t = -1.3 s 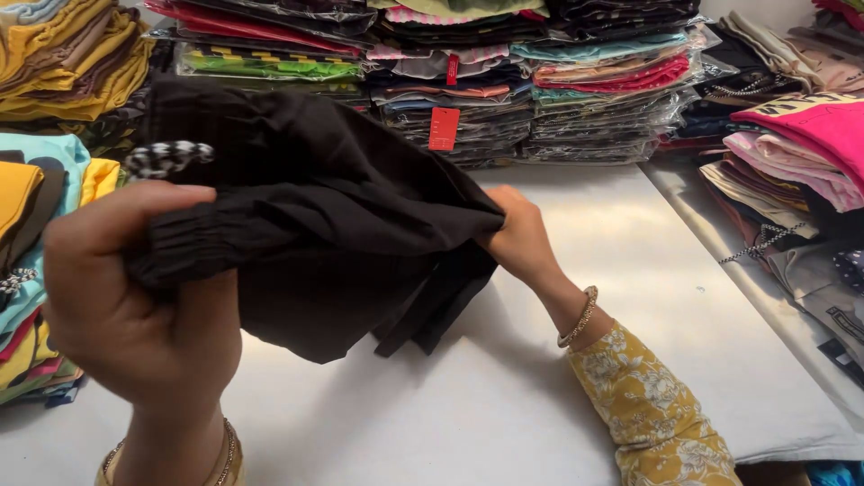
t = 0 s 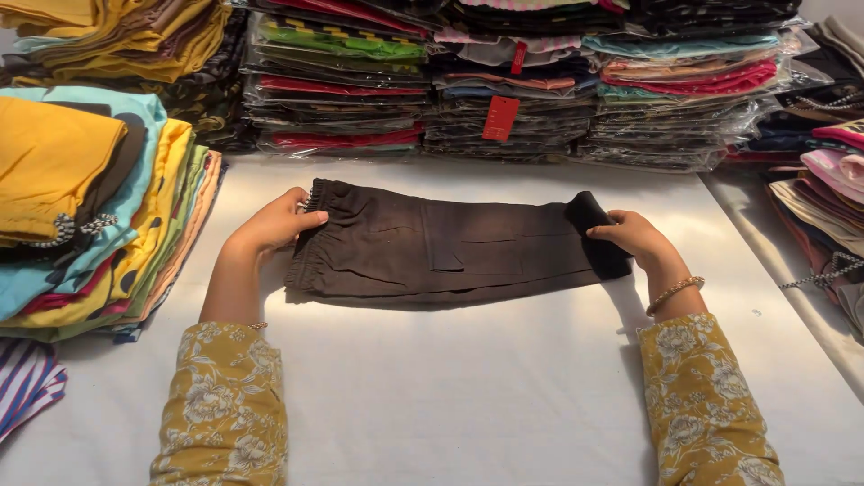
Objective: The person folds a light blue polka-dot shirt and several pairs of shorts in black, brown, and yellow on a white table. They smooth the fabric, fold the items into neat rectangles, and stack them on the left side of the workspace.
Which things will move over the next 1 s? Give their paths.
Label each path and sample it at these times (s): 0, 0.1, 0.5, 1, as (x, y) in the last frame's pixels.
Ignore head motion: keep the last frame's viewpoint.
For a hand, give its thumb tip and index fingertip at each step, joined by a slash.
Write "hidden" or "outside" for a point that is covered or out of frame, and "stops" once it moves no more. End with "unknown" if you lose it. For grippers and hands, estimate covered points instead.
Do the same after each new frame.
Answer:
dark brown cargo shorts: (452, 247) (455, 243) (478, 177) (440, 249)
left hand: (326, 218)/(316, 210) (320, 211)/(309, 197) (285, 154)/(289, 130) (301, 238)/(302, 200)
right hand: (589, 231)/(593, 227) (602, 218)/(602, 210) (661, 162)/(666, 146) (592, 232)/(597, 229)

